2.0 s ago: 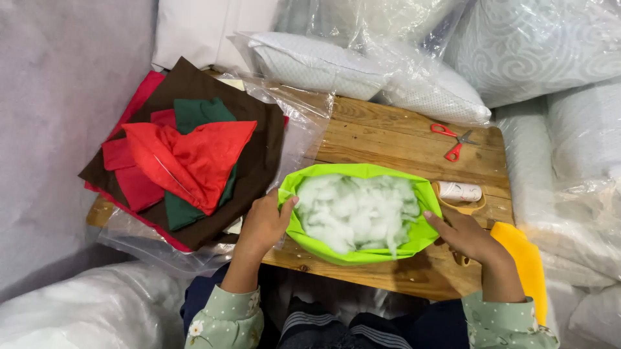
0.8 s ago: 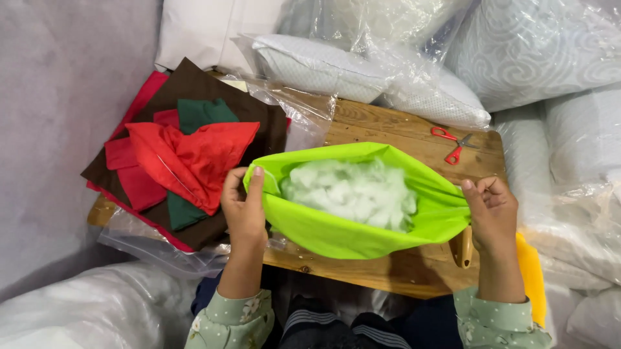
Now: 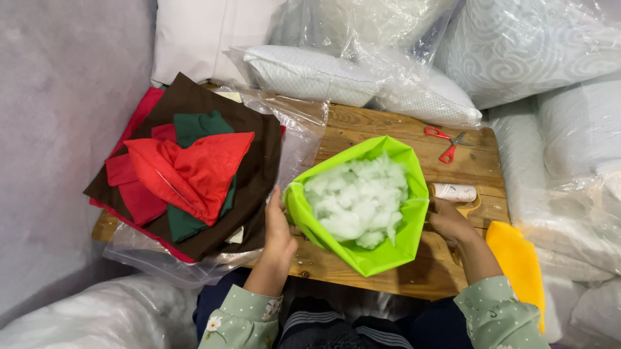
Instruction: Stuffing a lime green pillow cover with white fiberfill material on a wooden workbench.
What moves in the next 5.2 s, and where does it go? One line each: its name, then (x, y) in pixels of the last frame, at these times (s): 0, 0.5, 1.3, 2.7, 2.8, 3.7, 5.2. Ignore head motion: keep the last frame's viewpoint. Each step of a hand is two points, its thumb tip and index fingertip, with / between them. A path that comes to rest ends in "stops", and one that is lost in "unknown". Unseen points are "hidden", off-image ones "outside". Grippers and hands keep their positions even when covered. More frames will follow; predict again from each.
lime green pillow cover: (359, 206) (356, 200) (352, 215) (358, 203) (356, 219) (368, 241) (378, 212)
left hand: (280, 181)/(286, 187) (275, 183)/(277, 183) (280, 183)/(284, 184) (299, 195)/(295, 193) (303, 198)/(302, 196) (307, 201)/(311, 203) (318, 202)/(323, 199)
right hand: (409, 209)/(409, 202) (433, 200)/(433, 192) (430, 213)/(426, 204) (464, 196)/(452, 195) (450, 197)/(443, 199) (420, 193)/(412, 199) (477, 194)/(438, 187)

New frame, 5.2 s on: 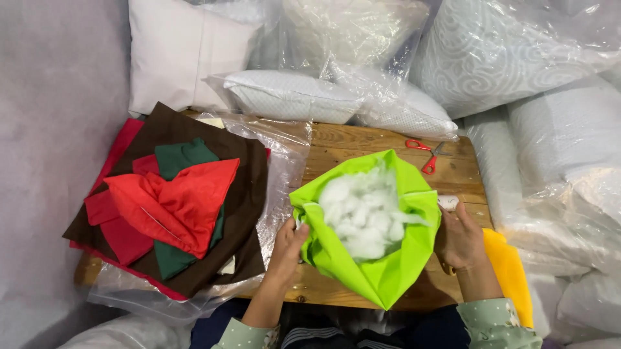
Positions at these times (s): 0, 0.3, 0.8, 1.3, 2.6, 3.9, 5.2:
left hand: (307, 223)/(312, 217) (293, 236)/(293, 216) (293, 210)/(304, 202) (295, 219)/(310, 214) (308, 245)/(313, 193) (287, 232)/(292, 203) outside
right hand: (458, 201)/(422, 196) (419, 221)/(417, 214) (442, 200)/(422, 202) (458, 204)/(422, 205) (411, 207)/(405, 207) (386, 224)/(392, 202) outside

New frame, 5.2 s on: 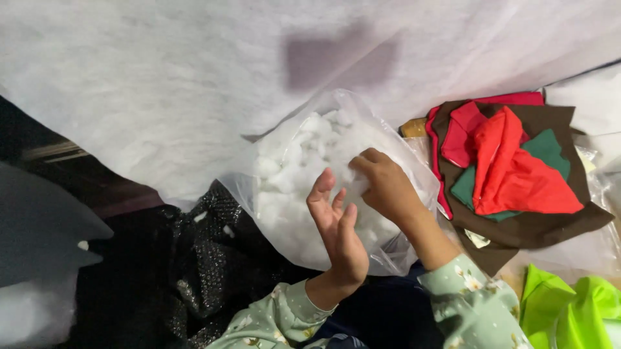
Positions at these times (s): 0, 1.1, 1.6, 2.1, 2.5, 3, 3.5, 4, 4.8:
handful of white fiberfill: hidden (324, 184) (529, 240) (615, 287) outside outside outside (601, 348) (586, 316)
left hand: (350, 208)/(332, 178) (360, 181)/(359, 170) (531, 201)/(517, 178) outside outside outside/(613, 343) outside outside (612, 315)/(581, 312)
right hand: (375, 190)/(351, 168) (456, 211)/(470, 171) (592, 312)/(611, 231) outside outside outside outside outside outside

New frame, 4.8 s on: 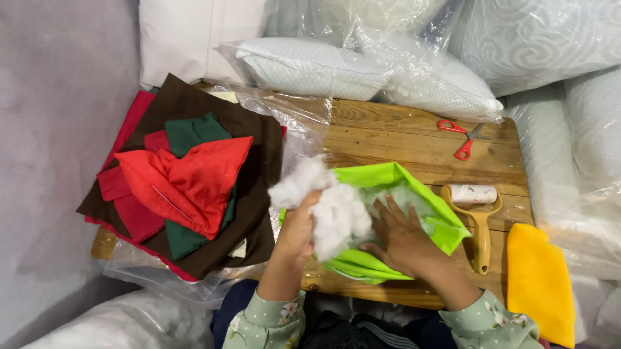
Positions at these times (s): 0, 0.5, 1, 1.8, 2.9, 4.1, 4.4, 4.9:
handful of white fiberfill: (324, 206) (344, 209) (314, 204) (338, 207) (340, 212) (367, 218) (374, 219) (311, 195)
left hand: (325, 194)/(326, 200) (363, 203)/(360, 193) (324, 195)/(318, 189) (354, 215)/(335, 201) (350, 211)/(358, 198) (388, 230)/(382, 200) (367, 219)/(379, 211) (306, 197)/(310, 178)
right hand: (361, 246)/(369, 219) (380, 230)/(365, 221) (393, 215)/(383, 204) (399, 221)/(391, 221) (405, 233)/(384, 232) (383, 233)/(379, 220) (413, 217)/(410, 212) (462, 210)/(475, 206)

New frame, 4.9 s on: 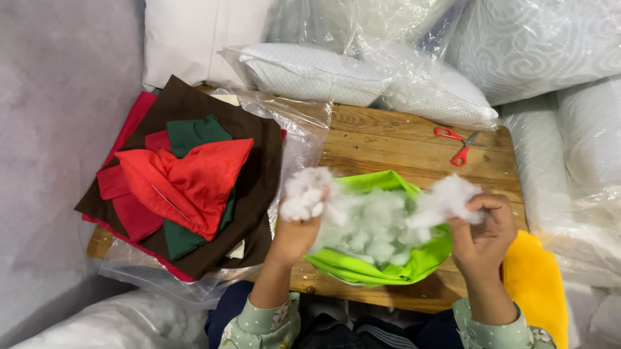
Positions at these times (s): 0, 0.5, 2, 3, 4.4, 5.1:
handful of white fiberfill: (310, 197) (361, 222) (314, 202) (344, 213) (315, 206) (360, 229)
left hand: (305, 199)/(309, 181) (366, 225)/(367, 214) (346, 195)/(335, 183) (362, 221)/(359, 202) (344, 199)/(344, 194) (365, 234)/(369, 206)
right hand: (457, 213)/(470, 209) (408, 222)/(406, 219) (409, 218)/(404, 211) (402, 225)/(397, 220) (421, 209)/(411, 204) (357, 255)/(360, 221)

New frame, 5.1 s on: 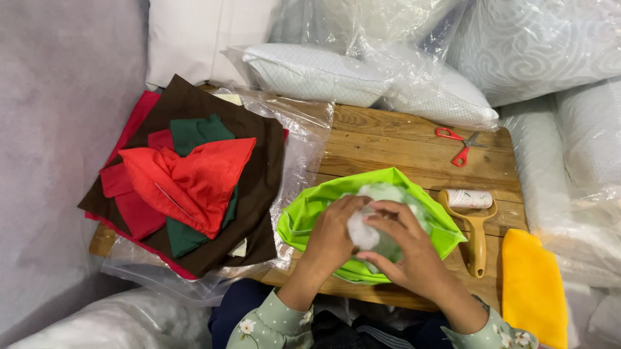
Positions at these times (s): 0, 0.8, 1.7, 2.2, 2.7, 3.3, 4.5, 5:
lime green pillow cover: (369, 226) (369, 226) (369, 226) (382, 233) (379, 235) (371, 227) (375, 224) (392, 228)
handful of white fiberfill: (363, 227) (389, 224) hidden hidden hidden hidden hidden hidden
left hand: (367, 231)/(371, 204) (356, 222)/(374, 211) (363, 241)/(374, 206) (348, 239)/(360, 213) (366, 233)/(365, 230) (345, 238)/(350, 224) (351, 220)/(344, 218) (328, 199)/(315, 173)
right hand: (359, 253)/(363, 219) (408, 223)/(412, 219) (385, 238)/(386, 191) (346, 244)/(357, 240) (378, 252)/(375, 242) (393, 248)/(385, 227) (396, 226)/(398, 216) (380, 223)/(382, 217)

